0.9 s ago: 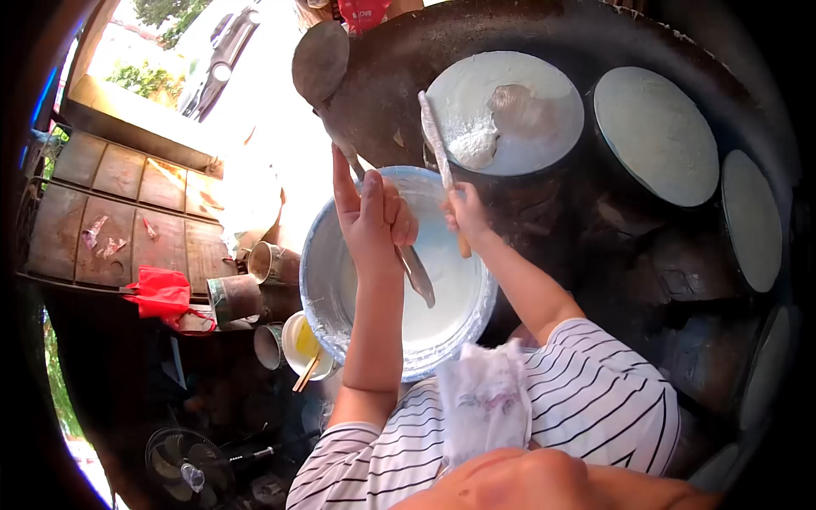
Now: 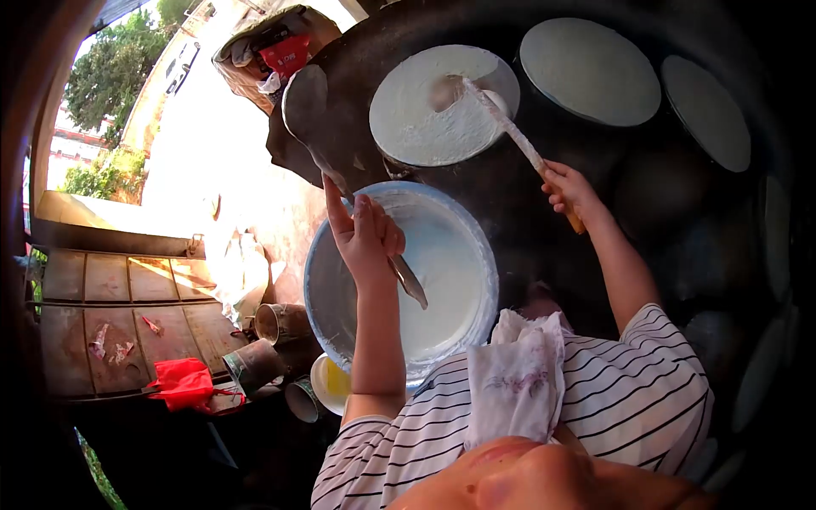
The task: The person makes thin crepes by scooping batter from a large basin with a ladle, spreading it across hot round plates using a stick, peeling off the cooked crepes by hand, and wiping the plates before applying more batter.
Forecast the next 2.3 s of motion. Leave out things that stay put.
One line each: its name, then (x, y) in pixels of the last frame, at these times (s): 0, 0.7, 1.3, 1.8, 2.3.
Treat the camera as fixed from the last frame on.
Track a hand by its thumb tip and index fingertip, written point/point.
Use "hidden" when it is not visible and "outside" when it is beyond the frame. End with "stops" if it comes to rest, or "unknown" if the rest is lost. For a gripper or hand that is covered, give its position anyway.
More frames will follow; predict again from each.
long-handled metal ladle: (335, 176) (409, 105) (427, 88) (430, 78) (390, 94)
batter-coated wooden spreading stick: (525, 148) (509, 133) (512, 92) (498, 91) (486, 101)
left hand: (362, 202)/(329, 178) (433, 123)/(402, 106) (449, 101)/(417, 87) (452, 91)/(424, 78) (403, 105)/(382, 91)
right hand: (546, 170)/(541, 162) (559, 153)/(548, 148) (542, 124)/(533, 111) (529, 114)/(521, 104) (521, 108)/(507, 102)

